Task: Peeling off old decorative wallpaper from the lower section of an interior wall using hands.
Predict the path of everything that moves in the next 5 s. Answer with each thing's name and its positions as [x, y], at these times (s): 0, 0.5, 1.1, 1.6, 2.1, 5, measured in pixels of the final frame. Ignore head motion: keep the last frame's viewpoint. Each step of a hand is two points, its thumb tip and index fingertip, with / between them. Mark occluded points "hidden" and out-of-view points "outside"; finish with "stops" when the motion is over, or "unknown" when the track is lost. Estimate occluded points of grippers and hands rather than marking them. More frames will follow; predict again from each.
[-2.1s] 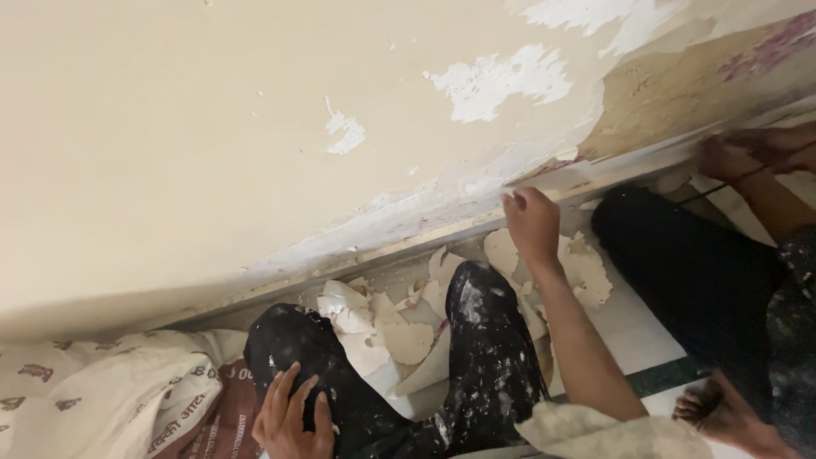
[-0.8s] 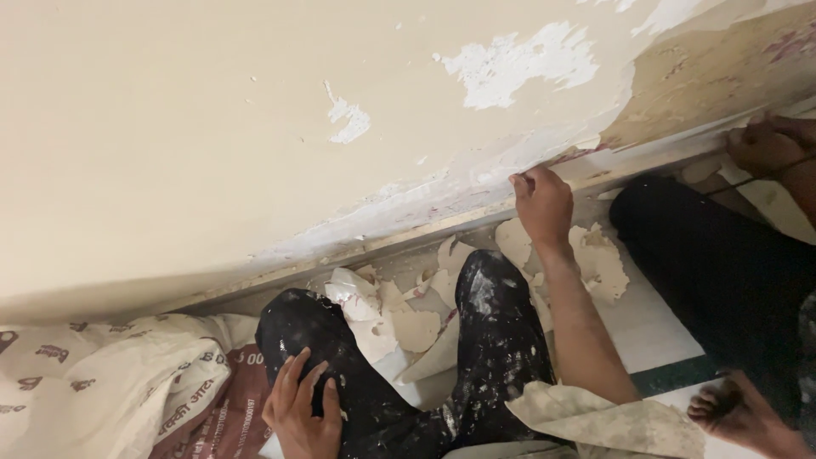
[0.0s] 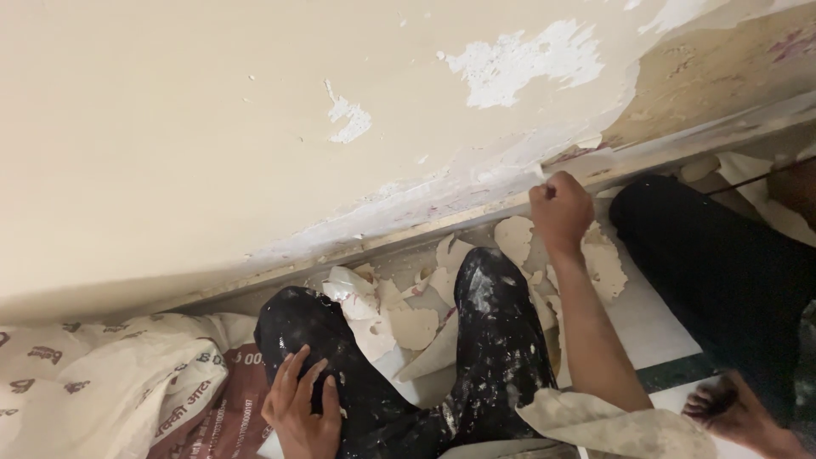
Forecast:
tapered white-backed wallpaper strip: [580, 156] [615, 155] [612, 153] [703, 221] hidden hidden
right hand: [543, 187]/[550, 191] [603, 250]/[609, 251] [566, 172]/[573, 166] [688, 263]/[691, 279] [571, 422]/[576, 427] [573, 338]/[574, 338]

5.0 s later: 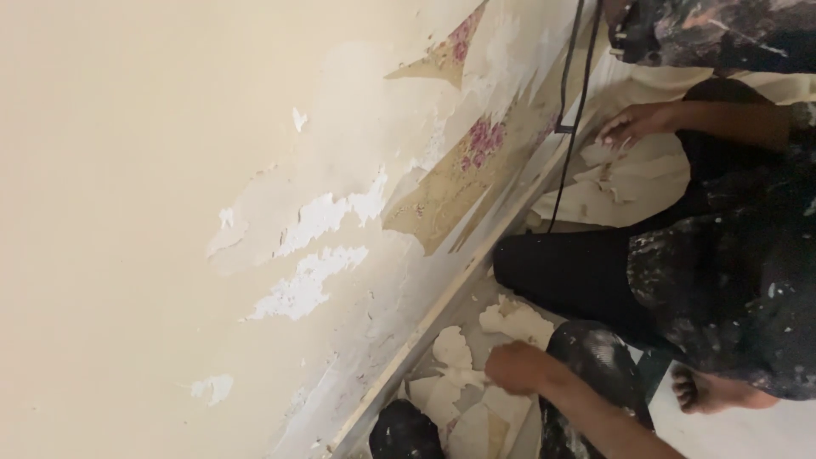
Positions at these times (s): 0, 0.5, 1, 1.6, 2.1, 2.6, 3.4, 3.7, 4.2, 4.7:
triangular floral wallpaper piece: [446, 57] [446, 57] [452, 31] [466, 29] [474, 34] [454, 26] [451, 42] [486, 17] [460, 5] [346, 203]
right hand: [507, 377]/[509, 376] [491, 375]/[498, 369] [479, 366]/[491, 363] [490, 366]/[493, 362] [493, 365]/[495, 361] [485, 371]/[491, 367] [496, 372]/[512, 374] [486, 370]/[498, 368] [491, 370]/[504, 369] [496, 375]/[510, 370]

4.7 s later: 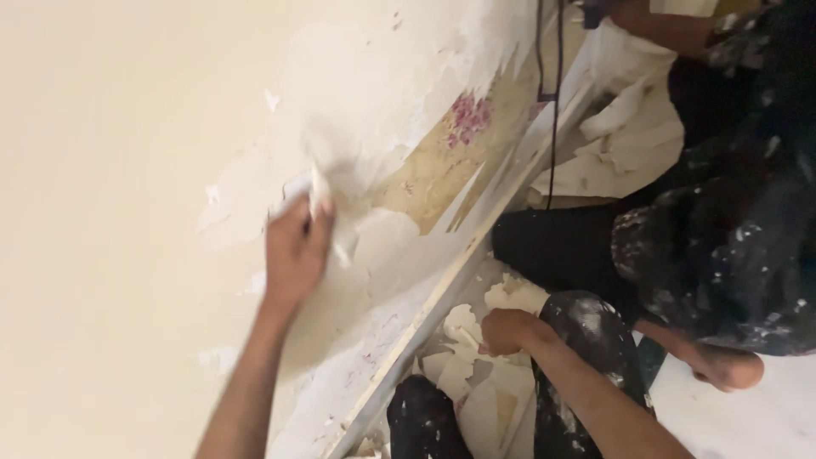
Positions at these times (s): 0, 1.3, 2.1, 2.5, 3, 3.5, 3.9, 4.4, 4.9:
large tan floral wallpaper piece: [444, 159] [444, 159] [404, 174] [403, 179] [403, 165] [403, 165] [414, 154] [408, 160] [407, 146]
small white wallpaper scrap: hidden hidden hidden hidden hidden hidden [393, 178] [496, 328] [370, 350]
left hand: [331, 207]/[333, 225] [354, 270]/[332, 250] [345, 241]/[340, 241] [341, 231]/[346, 243] [474, 308]/[469, 306] [428, 213]/[364, 192] [387, 188]/[388, 193] [452, 286]/[441, 276] [286, 428]/[257, 407]
right hand: [483, 353]/[497, 348] [479, 366]/[468, 348] [472, 361]/[470, 349] [474, 360]/[471, 349] [479, 351]/[473, 335] [465, 348]/[466, 339] [465, 347]/[464, 338] [462, 314]/[469, 312] [356, 179]/[391, 181]

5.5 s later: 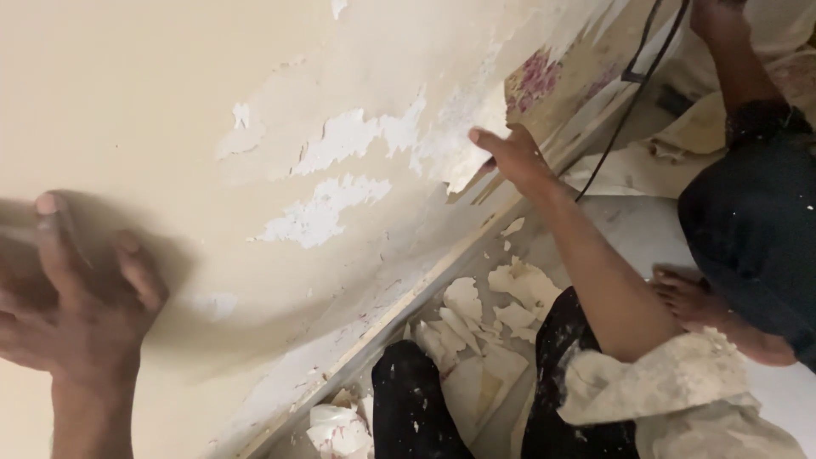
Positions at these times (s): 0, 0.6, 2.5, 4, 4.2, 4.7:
large tan floral wallpaper piece: [497, 117] [511, 133] [492, 137] hidden hidden hidden
left hand: [114, 263]/[40, 227] [125, 285]/[49, 253] [61, 275]/[51, 271] [217, 283]/[171, 253] [355, 403]/[348, 373] [367, 456]/[359, 440]
right hand: [472, 134]/[502, 132] [489, 147]/[487, 151] [502, 145]/[491, 148] [445, 191]/[444, 195] stops

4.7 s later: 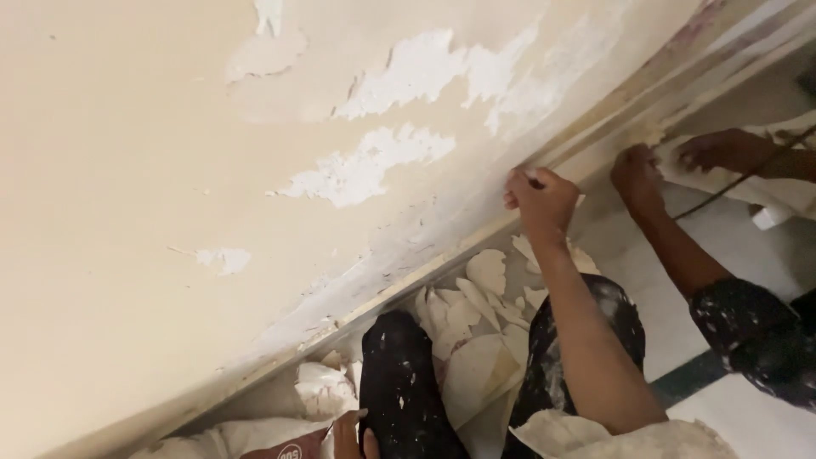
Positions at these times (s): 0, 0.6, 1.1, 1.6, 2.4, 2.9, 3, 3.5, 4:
long floral wallpaper strip: [612, 99] [612, 99] [612, 99] [612, 99] [566, 109] [562, 110] [563, 110] [558, 115] [622, 109]
right hand: [512, 168]/[509, 175] [510, 169]/[505, 170] [504, 175]/[504, 173] [511, 169]/[507, 166] [498, 171]/[502, 169] [499, 169]/[506, 174] [501, 168]/[508, 174] [502, 183]/[512, 176] [512, 173]/[516, 180]

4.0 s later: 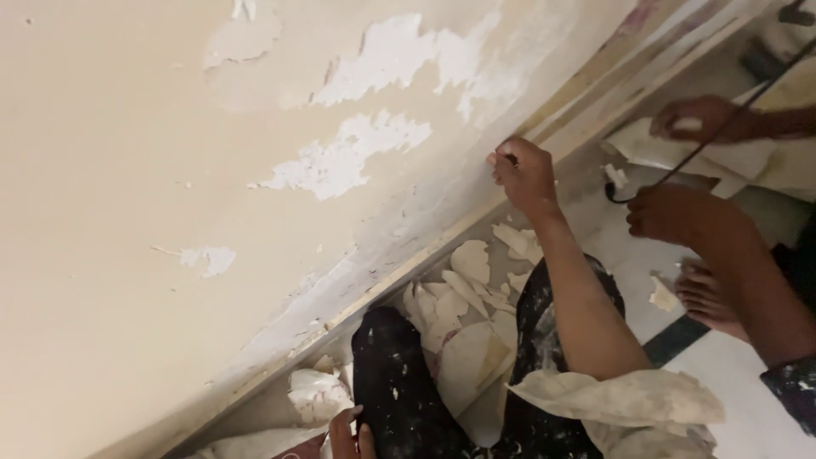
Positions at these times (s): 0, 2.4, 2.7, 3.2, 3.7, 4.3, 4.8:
long floral wallpaper strip: [587, 74] [694, 26] [740, 18] [693, 314] hidden hidden hidden
left hand: [362, 423]/[356, 406] [214, 179]/[178, 121] [230, 123]/[173, 44] [223, 124]/[186, 54] [225, 132]/[174, 60] [249, 198]/[200, 156] [246, 200]/[206, 167]
right hand: [491, 157]/[496, 163] [685, 70]/[698, 67] [742, 70]/[758, 67] [732, 357]/[743, 334] [622, 230]/[625, 229] [539, 140]/[538, 142] [538, 145]/[540, 144]

